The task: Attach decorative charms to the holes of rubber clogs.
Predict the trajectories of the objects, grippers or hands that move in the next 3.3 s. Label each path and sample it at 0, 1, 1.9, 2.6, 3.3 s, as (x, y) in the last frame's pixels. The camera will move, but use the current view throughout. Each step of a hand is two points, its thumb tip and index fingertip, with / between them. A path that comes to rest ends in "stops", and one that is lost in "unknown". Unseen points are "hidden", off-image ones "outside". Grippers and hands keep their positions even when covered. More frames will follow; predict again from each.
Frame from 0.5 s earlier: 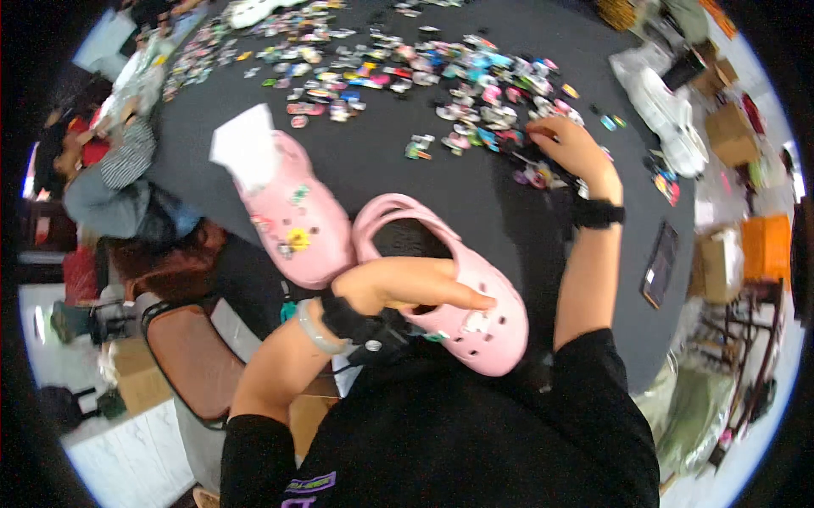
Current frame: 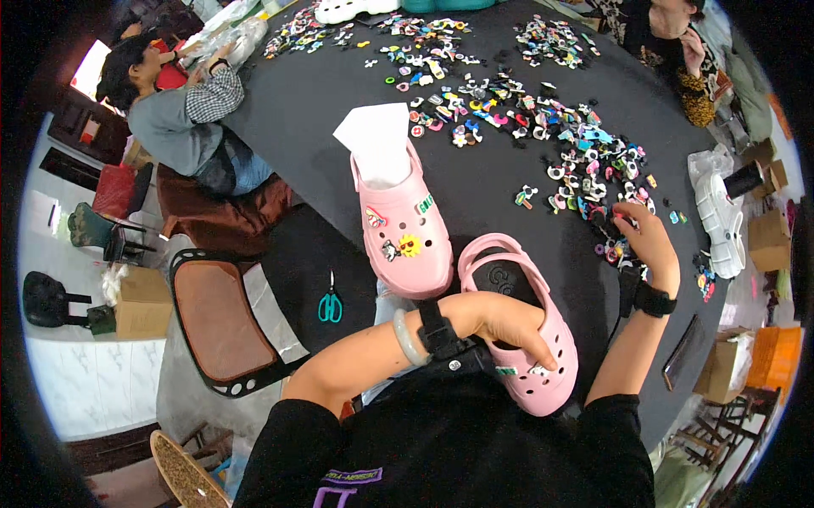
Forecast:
pink rubber clog with heel strap and few charms: (524, 325) (497, 259) (523, 326) (524, 323) (543, 339)
left hand: (551, 370)/(550, 368) (537, 336)/(537, 334) (531, 368)/(503, 364) (542, 362)/(535, 366) (510, 400)/(551, 366)
right hand: (622, 217)/(620, 204) (588, 249)/(588, 156) (614, 332)/(637, 266) (612, 368)/(605, 338) (644, 376)/(624, 322)

